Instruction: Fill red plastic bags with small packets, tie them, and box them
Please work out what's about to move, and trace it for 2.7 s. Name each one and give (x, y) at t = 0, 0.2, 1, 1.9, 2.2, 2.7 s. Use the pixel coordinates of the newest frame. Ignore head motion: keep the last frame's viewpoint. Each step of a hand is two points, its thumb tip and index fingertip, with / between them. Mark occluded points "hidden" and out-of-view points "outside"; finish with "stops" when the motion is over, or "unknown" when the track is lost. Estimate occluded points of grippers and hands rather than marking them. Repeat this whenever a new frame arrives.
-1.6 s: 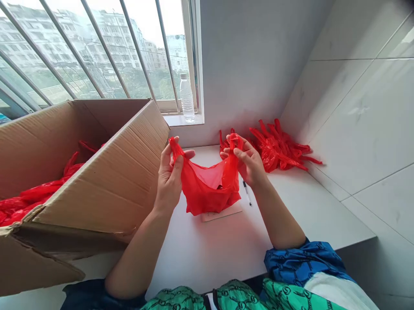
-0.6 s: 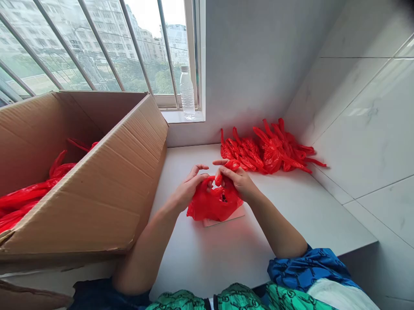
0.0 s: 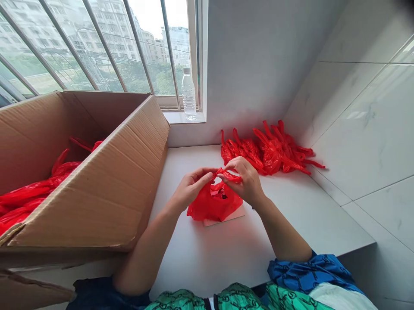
red plastic bag: (213, 202) (212, 205) (214, 204) (217, 211) stops
left hand: (213, 174)/(218, 172) (215, 174)/(220, 171) (188, 174)/(184, 173) (212, 210)/(216, 191) stops
right hand: (220, 176)/(224, 174) (223, 182)/(222, 184) (246, 217)/(245, 220) (216, 206)/(213, 187) (216, 207)/(212, 191) (216, 207)/(212, 192)

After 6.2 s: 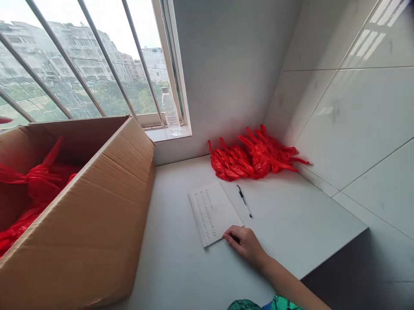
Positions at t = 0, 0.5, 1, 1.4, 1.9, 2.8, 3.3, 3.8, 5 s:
red plastic bag: (219, 165) (219, 165) (219, 165) (217, 165) (205, 190) (208, 208) (212, 215) (216, 210) (215, 220)
right hand: (226, 236)/(226, 243) (229, 240)/(228, 245) (223, 172)/(222, 170) (220, 169)/(220, 168) (222, 186)/(212, 185) (230, 199)/(229, 201) (220, 204)/(219, 206) (225, 200)/(225, 194) (230, 196)/(226, 195)

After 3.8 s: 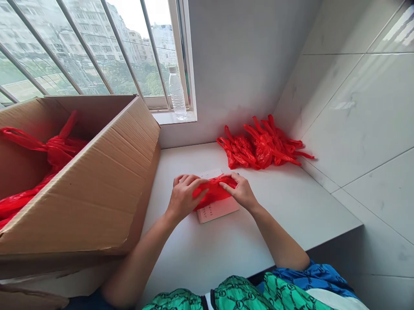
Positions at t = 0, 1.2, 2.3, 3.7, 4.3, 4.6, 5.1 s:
red plastic bag: (212, 190) (211, 199) (208, 195) stops
small red printed packet: hidden hidden (206, 185) (206, 185) (201, 193) (204, 179) (203, 189)
left hand: (205, 189)/(207, 182) (193, 211)/(205, 214) (200, 207)/(196, 195) (192, 176)/(194, 179) (195, 182)/(199, 180) (195, 180)/(198, 177) (200, 185)/(202, 186)
right hand: (221, 183)/(223, 178) (227, 181)/(224, 179) (222, 195)/(218, 182) (228, 172)/(222, 169) (207, 189)/(205, 193) (212, 180)/(210, 181) (207, 187)/(202, 184)

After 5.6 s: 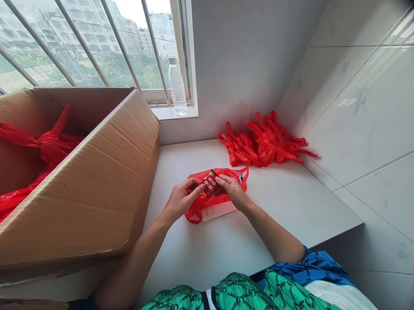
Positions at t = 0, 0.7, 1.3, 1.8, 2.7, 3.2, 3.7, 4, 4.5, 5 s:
red plastic bag: (213, 191) (213, 191) (216, 190) (213, 189) (213, 189) (213, 189) (211, 188) stops
black and clear pen: (243, 183) (243, 183) (243, 183) (241, 177) (241, 174) (241, 176) (245, 184) (248, 191) stops
left hand: (205, 186)/(206, 188) (202, 184)/(204, 181) (202, 184)/(202, 181) (172, 170)/(205, 167) (236, 226)/(242, 227) (236, 228)/(242, 228) (206, 198)/(205, 199) (199, 194)/(199, 191) (204, 198)/(205, 196) (203, 187)/(204, 188)
right hand: (216, 178)/(210, 184) (214, 182)/(210, 188) (249, 174)/(251, 177) (244, 178)/(244, 178) (240, 178)/(241, 179) (242, 176)/(242, 177) (218, 181)/(214, 182) (215, 179)/(213, 175) (217, 172)/(216, 175) (209, 184)/(205, 187)

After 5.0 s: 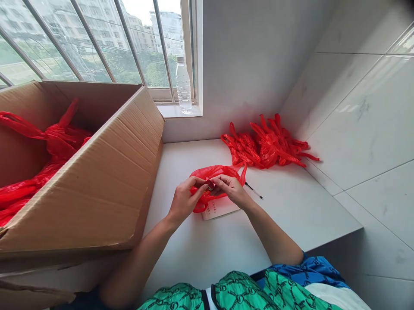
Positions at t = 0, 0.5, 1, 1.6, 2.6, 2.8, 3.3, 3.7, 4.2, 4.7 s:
red plastic bag: (213, 184) (213, 184) (213, 184) (213, 184) (217, 181) (210, 196) (193, 208) (208, 193) (208, 196) (207, 192)
left hand: (207, 185)/(208, 186) (206, 181)/(206, 189) (206, 182)/(207, 187) (200, 180)/(203, 179) (165, 156)/(160, 149) (174, 153)/(161, 147) (207, 175)/(206, 160) (208, 169)/(210, 154) (204, 157)/(214, 160) (178, 159)/(175, 155)
right hand: (214, 183)/(210, 185) (215, 184)/(212, 185) (211, 192)/(213, 196) (225, 176)/(223, 173) (266, 133)/(262, 135) (252, 146)/(250, 137) (205, 170)/(199, 169) (219, 153)/(212, 155) (215, 168)/(213, 169) (245, 210)/(246, 212)

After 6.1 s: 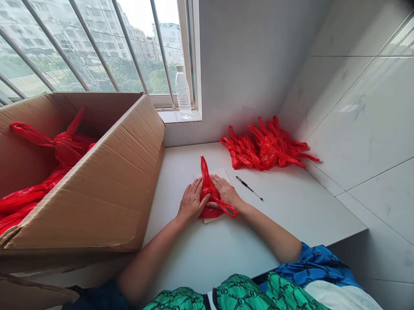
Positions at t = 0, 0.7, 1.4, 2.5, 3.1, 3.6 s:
red plastic bag: hidden (210, 200) (206, 210) (71, 154) (71, 143) (71, 143)

